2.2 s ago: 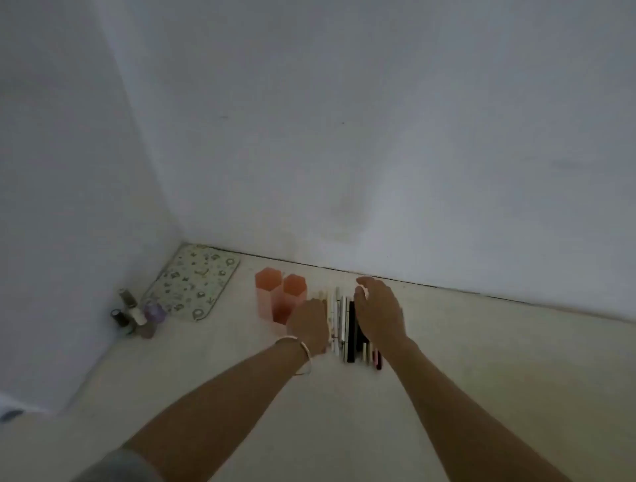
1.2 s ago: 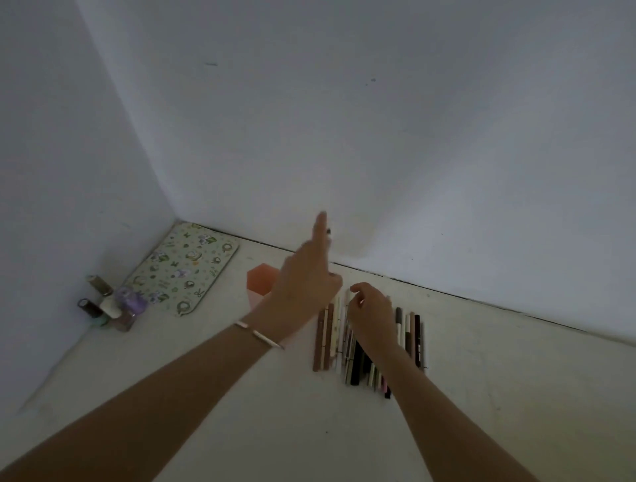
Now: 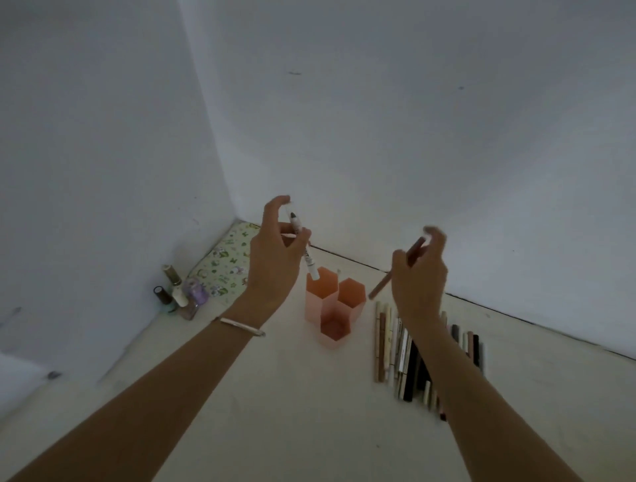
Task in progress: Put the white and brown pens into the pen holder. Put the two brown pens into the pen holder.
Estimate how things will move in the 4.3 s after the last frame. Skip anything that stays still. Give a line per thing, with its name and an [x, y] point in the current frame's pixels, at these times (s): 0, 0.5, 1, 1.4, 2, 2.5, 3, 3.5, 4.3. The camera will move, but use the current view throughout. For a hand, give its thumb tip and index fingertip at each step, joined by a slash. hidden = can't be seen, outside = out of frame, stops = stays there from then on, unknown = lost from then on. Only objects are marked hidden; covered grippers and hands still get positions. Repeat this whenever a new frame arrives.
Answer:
white pen with clear cap: [303, 244] [318, 288] stops
brown pen: [396, 267] [368, 257] [342, 272] [326, 282] [326, 282] [326, 282] [326, 282] hidden hidden
golden tan pen: [377, 341] [377, 341] hidden hidden hidden [382, 217] [344, 218] hidden hidden
brown pen: [382, 346] [382, 346] [382, 346] [382, 346] [382, 346] [382, 346] [378, 316] [380, 249] hidden
left hand: [307, 232]/[291, 200] [311, 255]/[304, 242] [293, 235]/[300, 216] [391, 317]/[397, 311] [387, 313]/[388, 307] [381, 193]/[367, 149] [342, 197]/[328, 154] [312, 259]/[310, 246] [399, 297]/[405, 288]
right hand: [403, 255]/[418, 233] [376, 252]/[391, 232] [334, 274]/[337, 263] [452, 272]/[451, 249] [458, 309]/[457, 288] [378, 310]/[380, 306] [375, 300]/[386, 284] [389, 241]/[413, 223] [472, 269]/[476, 245]

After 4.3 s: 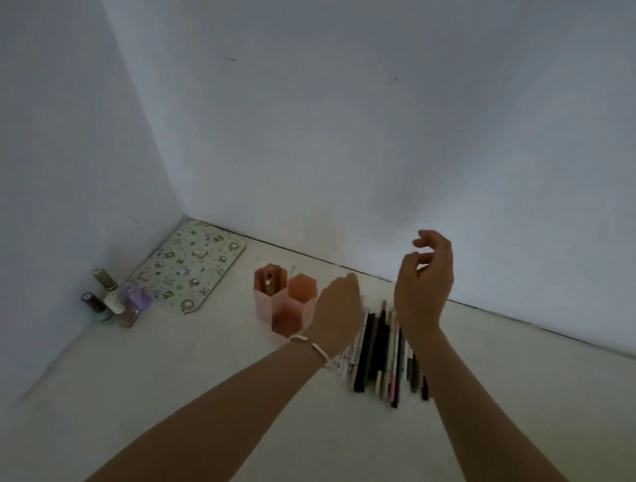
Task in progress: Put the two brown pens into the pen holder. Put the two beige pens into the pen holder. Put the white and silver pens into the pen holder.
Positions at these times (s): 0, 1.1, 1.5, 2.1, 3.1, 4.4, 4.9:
cream pen: hidden [330, 222] [260, 202] [277, 286] stops
slim off-white pen: [343, 351] [343, 351] [348, 247] [301, 257] [284, 283] [284, 283] hidden
white pen: hidden hidden [345, 350] [345, 350] hidden [244, 215] hidden
thick silver pen: hidden hidden [350, 344] [350, 344] hidden [356, 228] [287, 251]
left hand: [350, 290]/[357, 280] [337, 209]/[324, 163] [261, 191]/[243, 145] [228, 232]/[240, 228] [346, 326]/[343, 317] [257, 226]/[246, 186] [239, 246]/[242, 229]
right hand: [415, 259]/[419, 235] [353, 303]/[354, 294] [384, 221]/[377, 214] [332, 234]/[333, 225] [440, 298]/[431, 283] [370, 212]/[368, 217] [306, 240]/[314, 227]

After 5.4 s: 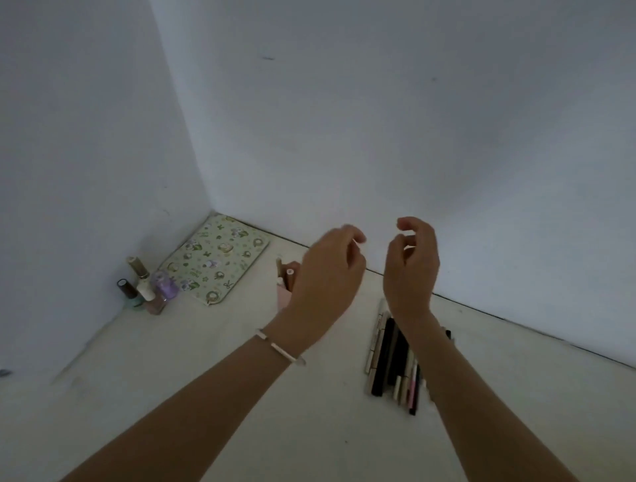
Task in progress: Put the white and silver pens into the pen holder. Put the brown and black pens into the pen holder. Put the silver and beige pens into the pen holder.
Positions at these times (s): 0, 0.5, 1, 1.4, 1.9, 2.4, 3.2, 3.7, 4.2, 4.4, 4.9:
champagne banded pen: [375, 338] [387, 314] [390, 259] [377, 235] [290, 219] [285, 241] [278, 266] [278, 266] hidden hidden hidden
thick black pen: [383, 358] [383, 358] [383, 358] [379, 367] [400, 226] [358, 233] [288, 277] hidden hidden hidden hidden
silver pen with clear ends: hidden hidden [370, 356] [370, 356] [370, 356] [370, 356] [370, 356] [377, 301] [386, 221] [358, 186] [295, 199]
long beige pen: hidden hidden hidden hidden [375, 348] [375, 348] [375, 348] [375, 348] [375, 348] [371, 330] [385, 218]
left hand: [354, 249]/[364, 240] [376, 331]/[371, 323] [393, 275]/[383, 271] [382, 241]/[381, 238] [297, 223]/[276, 159] [274, 244]/[272, 228] [371, 322]/[372, 321] [370, 334]/[364, 330] [385, 213]/[382, 214] [358, 175]/[362, 181] [301, 207]/[284, 143]
right hand: [402, 239]/[399, 223] [488, 312]/[478, 296] [406, 325]/[405, 333] [388, 340]/[384, 346] [403, 221]/[402, 218] [361, 232]/[392, 200] [440, 261]/[434, 242] [466, 310]/[453, 297] [408, 288]/[401, 278] [375, 308]/[377, 303] [402, 208]/[437, 166]

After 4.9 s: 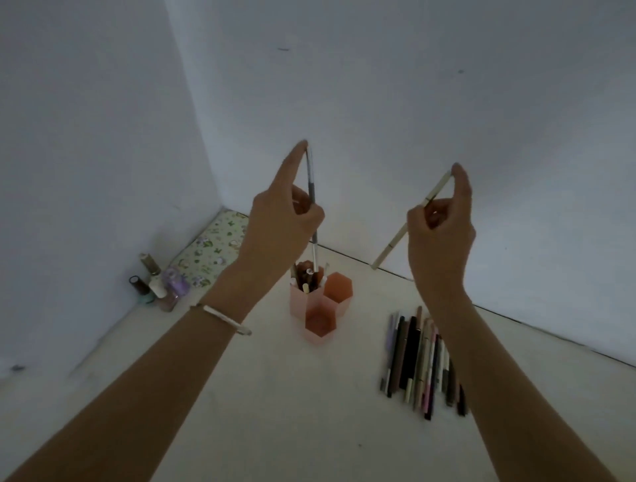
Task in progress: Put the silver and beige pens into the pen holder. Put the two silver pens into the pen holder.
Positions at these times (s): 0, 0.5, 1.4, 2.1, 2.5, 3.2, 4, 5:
silver pen with clear ends: [312, 199] [289, 231] hidden hidden hidden hidden hidden hidden
long beige pen: [411, 221] [374, 240] [329, 250] [302, 266] hidden hidden hidden hidden
lilac silver pen: [388, 350] [388, 350] hidden hidden [397, 311] [348, 220] hidden hidden
slim gray silver pen: [393, 353] [393, 353] hidden hidden hidden [391, 355] [359, 242] hidden
left hand: [316, 206]/[299, 138] [298, 234]/[276, 180] [228, 226]/[232, 205] [387, 329]/[384, 325] [401, 315]/[392, 304] [348, 210]/[353, 215] [294, 257]/[292, 239] [387, 327]/[376, 323]
right hand: [421, 207]/[460, 164] [387, 234]/[421, 194] [325, 254]/[337, 221] [503, 279]/[499, 254] [491, 309]/[482, 290] [393, 305]/[403, 313] [406, 217]/[416, 208] [520, 298]/[504, 286]

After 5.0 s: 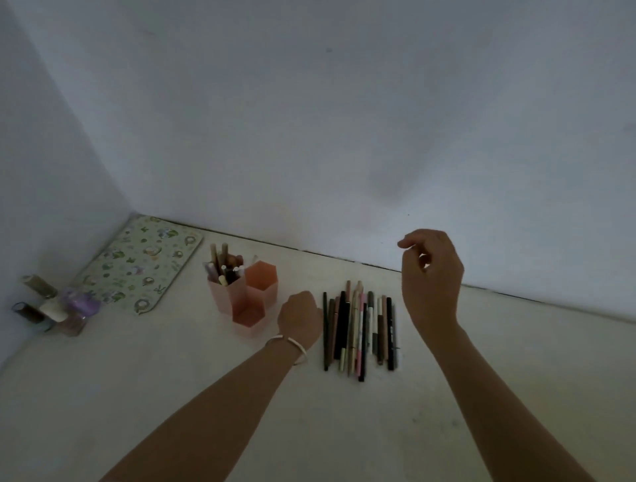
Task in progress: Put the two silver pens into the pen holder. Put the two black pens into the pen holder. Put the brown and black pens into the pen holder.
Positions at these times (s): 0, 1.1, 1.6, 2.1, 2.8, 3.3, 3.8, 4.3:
slim green-black pen: [325, 331] [289, 235] [197, 221] [210, 270] [210, 270] [210, 270] hidden hidden
dark brown pen: [331, 332] [326, 355] [316, 212] [241, 232] hidden hidden hidden hidden
short rosy brown pen: [336, 328] [336, 328] [336, 328] [336, 328] [336, 328] [338, 327] [326, 244] [295, 219]
left hand: [319, 307]/[309, 305] [294, 218]/[294, 207] [193, 205]/[176, 166] [168, 249]/[170, 232] [323, 307]/[321, 306] [339, 320]/[325, 315] [329, 240]/[322, 206] [308, 218]/[302, 179]
right hand: [416, 256]/[401, 248] [331, 310]/[327, 300] [330, 195]/[337, 171] [259, 220]/[258, 200] [377, 238]/[366, 221] [413, 279]/[398, 267] [363, 283]/[359, 275] [338, 296]/[336, 294]

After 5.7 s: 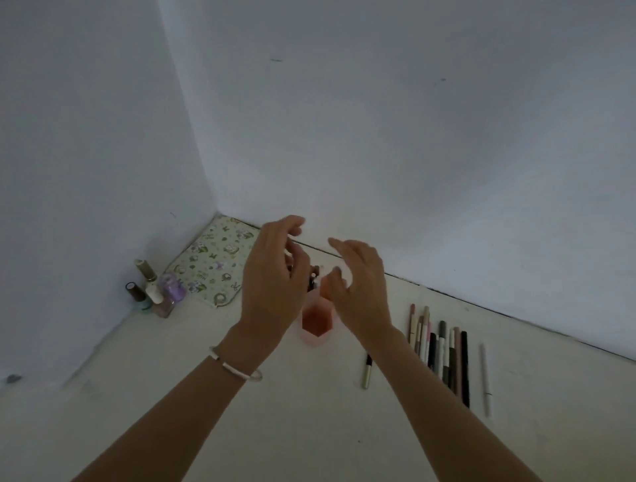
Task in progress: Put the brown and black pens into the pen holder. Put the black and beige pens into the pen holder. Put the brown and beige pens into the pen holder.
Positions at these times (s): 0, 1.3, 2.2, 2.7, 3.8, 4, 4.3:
black pen with gold cap: [368, 368] [402, 270] [334, 277] [334, 277] [334, 277] [334, 277] hidden
slim beige pen: hidden [409, 331] [372, 250] [343, 269] [343, 269] [343, 269] hidden
reddish brown pen: [412, 319] [412, 319] [412, 319] [412, 319] [406, 307] [404, 300] [355, 228]
beige pen with tan tip: hidden hidden hidden [426, 343] [440, 342] [435, 329] [465, 273]
left hand: [293, 241]/[300, 219] [408, 280]/[402, 228] [323, 221]/[321, 196] [411, 311]/[409, 313] [413, 304]/[389, 273] [409, 302]/[386, 267] [365, 254]/[356, 176]
right hand: [337, 270]/[329, 246] [409, 309]/[412, 322] [382, 245]/[379, 242] [459, 262]/[457, 243] [422, 338]/[432, 336] [426, 332]/[438, 319] [456, 270]/[504, 229]

